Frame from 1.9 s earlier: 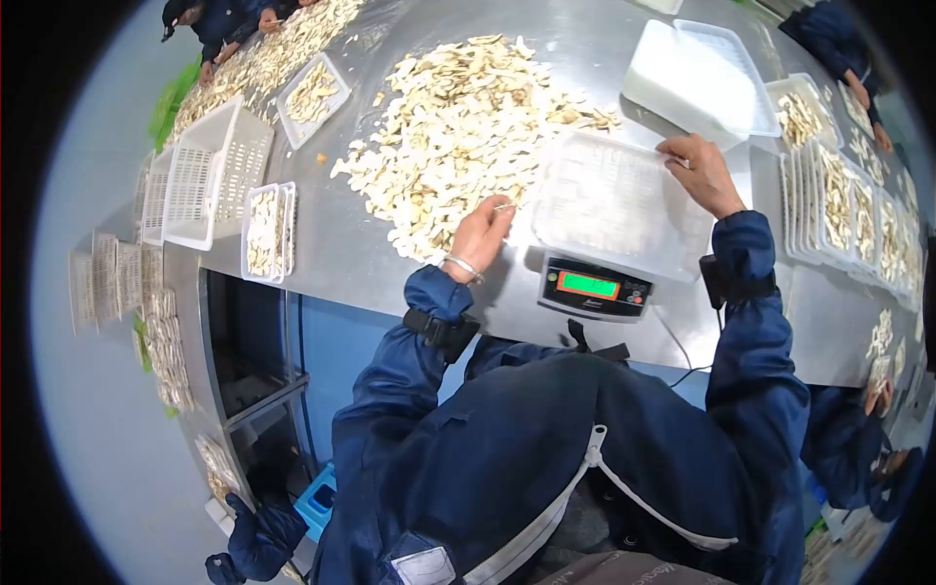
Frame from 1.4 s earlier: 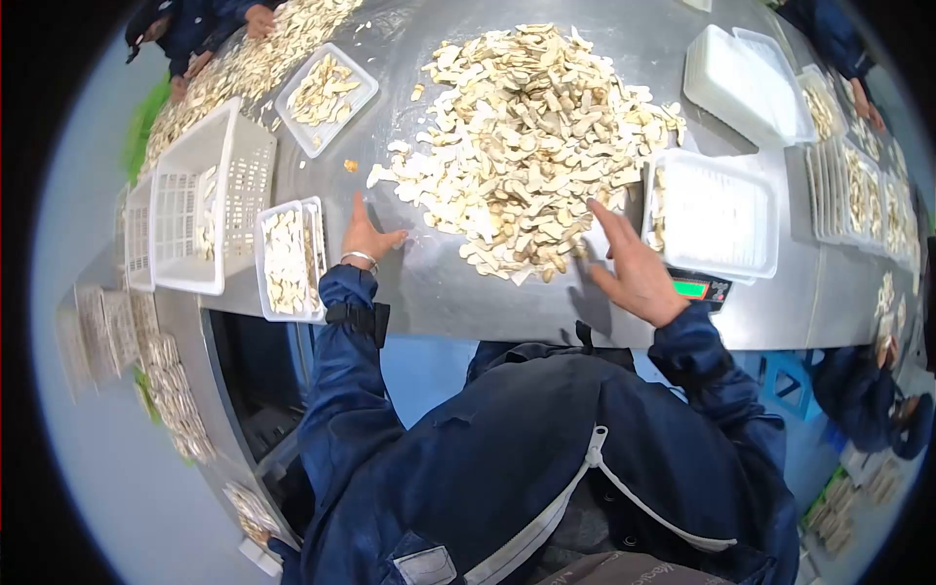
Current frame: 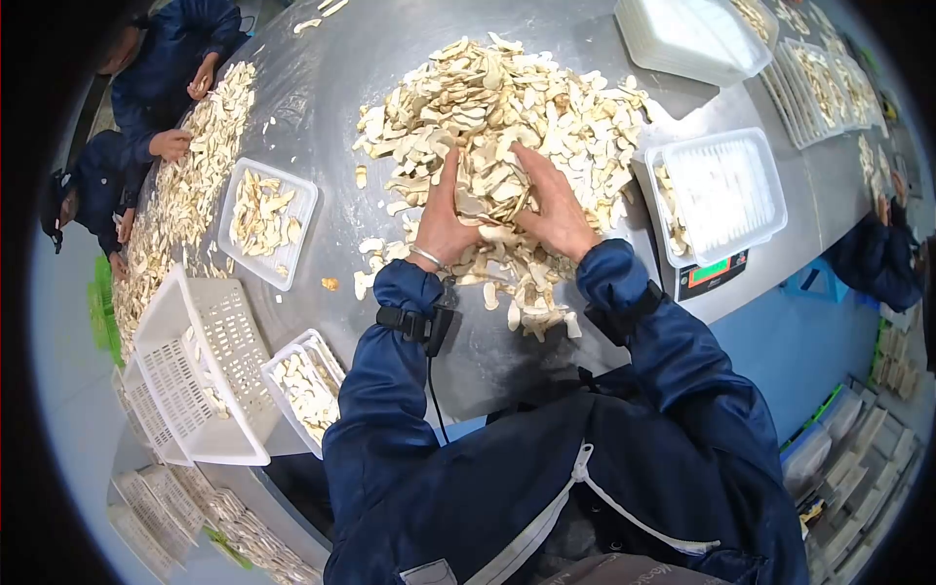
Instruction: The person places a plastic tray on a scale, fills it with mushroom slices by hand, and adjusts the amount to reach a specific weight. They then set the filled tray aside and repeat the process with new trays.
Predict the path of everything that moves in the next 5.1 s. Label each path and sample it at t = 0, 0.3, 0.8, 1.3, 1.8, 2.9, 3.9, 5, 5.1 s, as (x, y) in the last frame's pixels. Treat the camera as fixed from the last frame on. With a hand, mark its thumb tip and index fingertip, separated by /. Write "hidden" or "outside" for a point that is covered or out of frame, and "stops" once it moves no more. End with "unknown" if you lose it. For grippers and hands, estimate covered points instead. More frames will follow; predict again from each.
handful of mushroom slices: (491, 187) (478, 201) (478, 231) (749, 179) (764, 206) stops
left hand: (494, 229)/(453, 149) (494, 241)/(450, 172) (505, 266)/(445, 197) (759, 221)/(728, 142) (740, 204)/(733, 161) (739, 150)/(746, 116) (715, 225)/(727, 226) (750, 213)/(757, 188) (755, 214)/(759, 193)
right hand: (524, 211)/(523, 147) (519, 221)/(498, 169) (527, 237)/(491, 196) (754, 193)/(751, 154) (823, 205)/(813, 172) (770, 270)/(770, 243) (814, 208)/(813, 180) (821, 267)/(816, 257) (821, 275)/(816, 266)

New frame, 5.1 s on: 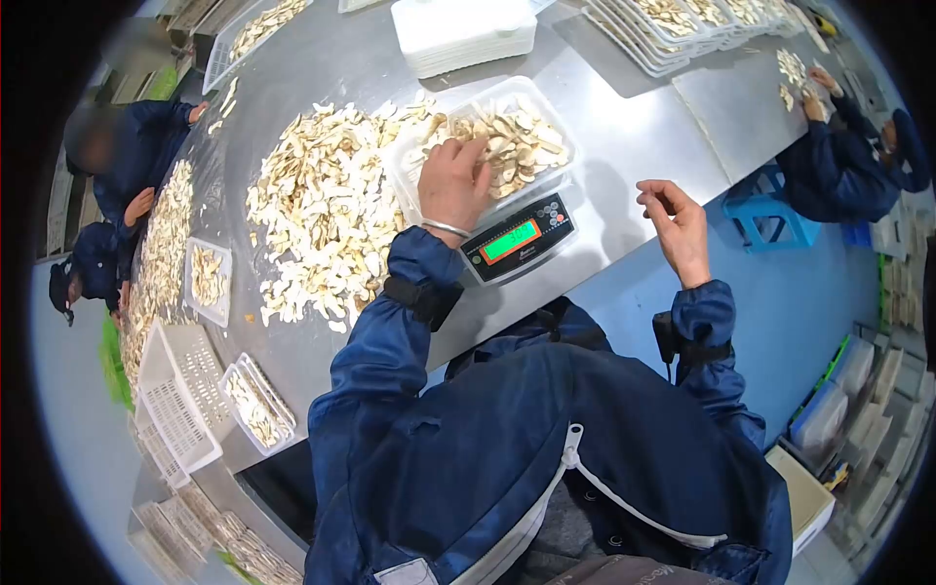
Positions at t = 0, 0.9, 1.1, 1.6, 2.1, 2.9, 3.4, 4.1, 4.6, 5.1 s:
translucent plastic tray: (494, 149) (494, 149) (494, 149) (494, 149) (494, 149) (494, 149) (494, 149) (482, 155) (478, 152) (476, 164)
handful of mushroom slices: (506, 148) (506, 148) (506, 148) (506, 148) (506, 148) (506, 148) (506, 148) (484, 156) (478, 154) (477, 165)
left hand: (490, 167)/(484, 144) (322, 267)/(318, 263) (324, 285)/(318, 279) (375, 192)/(365, 174) (435, 125)/(427, 118) (360, 210)/(358, 203) (379, 191)/(375, 182) (430, 205)/(412, 182) (401, 211)/(381, 189) (422, 222)/(389, 201)
right hand: (650, 198)/(643, 190) (646, 147)/(636, 138) (643, 164)/(634, 156) (644, 184)/(637, 175) (683, 207)/(679, 197) (638, 191)/(630, 180) (654, 199)/(648, 189) (565, 138)/(565, 131) stops

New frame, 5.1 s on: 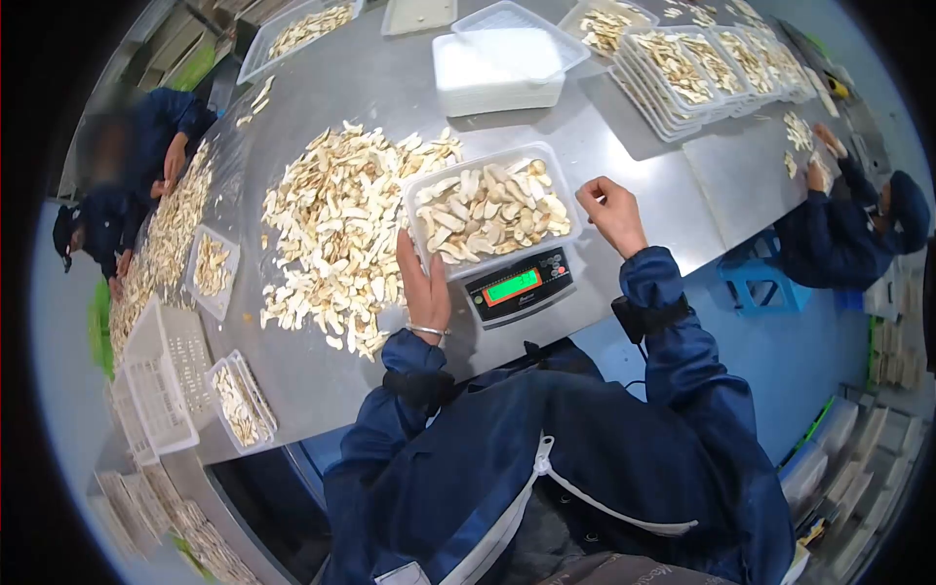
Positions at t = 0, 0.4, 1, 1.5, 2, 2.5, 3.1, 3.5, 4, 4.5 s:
translucent plastic tray: (491, 209) (495, 215) (682, 93) (674, 67) stops
translucent plastic tray with a layer of slices: (491, 216) (494, 223) (677, 99) (666, 74) (666, 74) hidden hidden hidden hidden hidden
clear ribbed plastic tray: (521, 41) (521, 41) (521, 41) (521, 41) (521, 41) (517, 43) (492, 170) (490, 216) stops
handful of mushroom slices: (491, 211) (494, 216) (683, 92) (674, 67) stops
left hand: (435, 257)/(407, 232) (429, 261)/(416, 234) (555, 179)/(543, 160) (546, 200)/(528, 188) (566, 181)/(549, 174) (528, 253)/(518, 238) (560, 243)/(537, 197) (519, 299)/(524, 279) stops
right hand: (580, 196)/(582, 193) (576, 206)/(571, 205) (750, 152)/(746, 151) (739, 92)/(736, 93) (755, 106)/(757, 96) (568, 49)/(571, 42) (556, 180)/(541, 140) (529, 94)/(515, 78) (516, 82)/(515, 81) (508, 68)/(505, 64)

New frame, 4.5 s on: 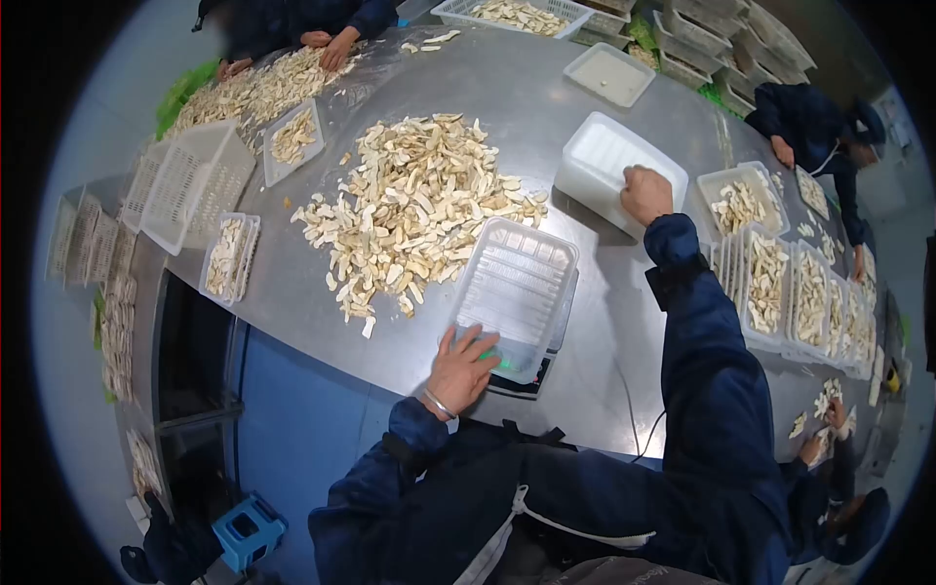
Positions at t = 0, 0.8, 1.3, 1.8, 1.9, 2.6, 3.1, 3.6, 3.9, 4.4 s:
clear ribbed plastic tray: (513, 298) (501, 330) (458, 329) (458, 329) (458, 329) (499, 342) stops
translucent plastic tray: (626, 164) (524, 279) stops
shallow clear plastic tray: (227, 256) (227, 256) (224, 257) (234, 251) (234, 252) (372, 226) (522, 249) (536, 238) (538, 254) (655, 182)
batch of white mushroom slices: (227, 256) (227, 256) (211, 264) (229, 254) (228, 255) (359, 237) (519, 261) (533, 259) (519, 291) (525, 284)
left hand: (484, 376)/(497, 363) (506, 376)/(514, 359) (229, 293)/(230, 295) (220, 291)/(228, 294) (218, 292)/(227, 296) (294, 280)/(295, 278) (425, 266)/(421, 266) (441, 241)/(451, 226) (422, 246)/(443, 229) (448, 286)/(447, 274)
right hand: (630, 188)/(631, 183) (531, 335)/(534, 330) (595, 356)/(603, 343) (572, 388)/(583, 378) (556, 385)/(573, 371) (545, 363)/(562, 349) (616, 324)/(613, 308) (616, 290)/(622, 286) (619, 290)/(624, 285) (680, 220)/(676, 225)

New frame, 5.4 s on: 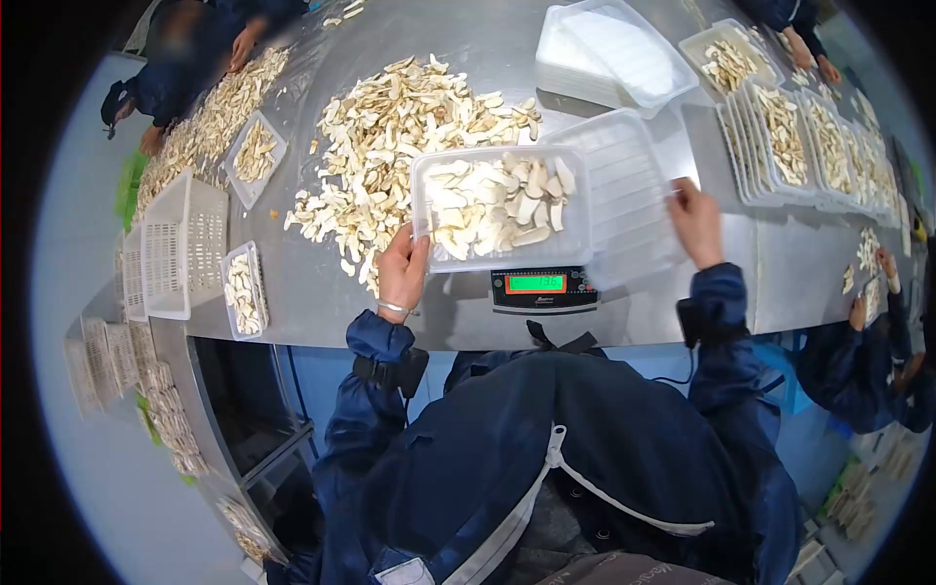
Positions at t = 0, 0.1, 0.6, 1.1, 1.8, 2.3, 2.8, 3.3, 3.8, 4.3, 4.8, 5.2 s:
clear ribbed plastic tray: (622, 197) (672, 178) (544, 192) (554, 197) stops
translucent plastic tray: (502, 206) (511, 204) (545, 207) stops
batch of white mushroom slices: (500, 205) (509, 202) (529, 209) hidden hidden hidden hidden hidden hidden hidden hidden hidden
handful of mushroom slices: hidden hidden hidden hidden hidden (392, 183) (370, 188) (398, 155) (554, 186) (554, 197) stops
left hand: (424, 240)/(425, 227) (434, 237)/(435, 224) (416, 229)/(399, 209) (344, 268)/(310, 214) (364, 219)/(331, 170) (362, 205)/(339, 157) (345, 210)/(336, 165) (377, 199)/(347, 132) (539, 217)/(535, 151) (506, 178)/(497, 134) (512, 180)/(513, 138) (431, 158)/(419, 123)
right hand: (674, 196)/(676, 185) (726, 181)/(729, 167) (587, 139)/(571, 127) (396, 238)/(414, 188) (415, 106)/(447, 90) (371, 169)/(381, 150) (346, 176)/(352, 159) (372, 160)/(377, 127) (586, 175)/(571, 152) (626, 188)/(613, 166) (633, 199)/(622, 173) (689, 240)/(680, 211)

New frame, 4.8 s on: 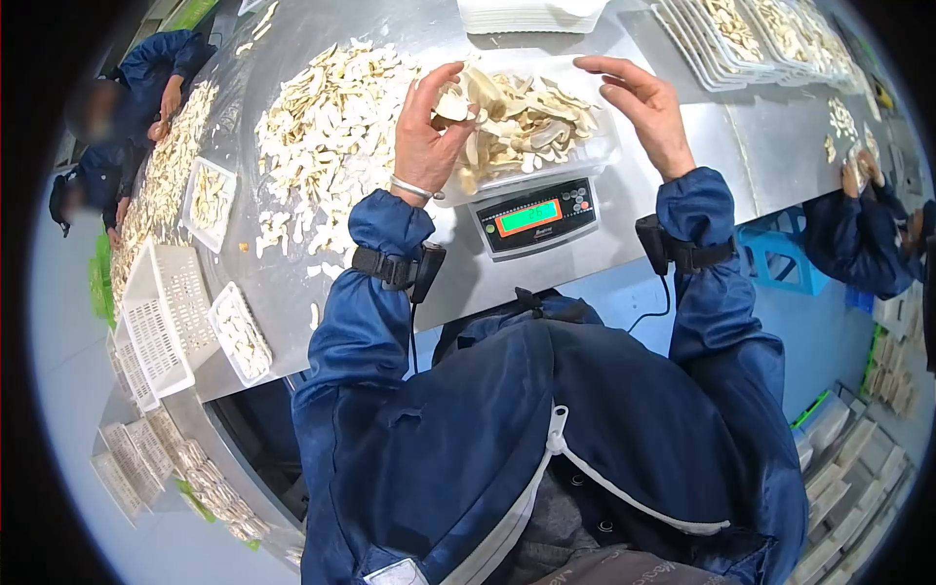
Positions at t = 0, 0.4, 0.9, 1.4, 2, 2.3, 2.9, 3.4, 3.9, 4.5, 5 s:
left hand: (472, 108)/(460, 65) (380, 110)/(358, 82) (305, 198)/(293, 184) (395, 152)/(398, 123) (442, 261)/(433, 261) (412, 220)/(403, 220) (492, 163)/(494, 148) (497, 152)/(509, 137) (445, 134)/(448, 128) (481, 174)/(474, 180) (527, 175)/(504, 171)
right hand: (604, 90)/(584, 68) (675, 117)/(655, 91) (673, 149)/(659, 128) (683, 169)/(671, 150) (646, 180)/(633, 170) (654, 180)/(640, 169) (580, 145)/(566, 126) (570, 133)/(561, 113) (590, 129)/(584, 115) (644, 166)/(638, 156) (614, 165)/(608, 154)

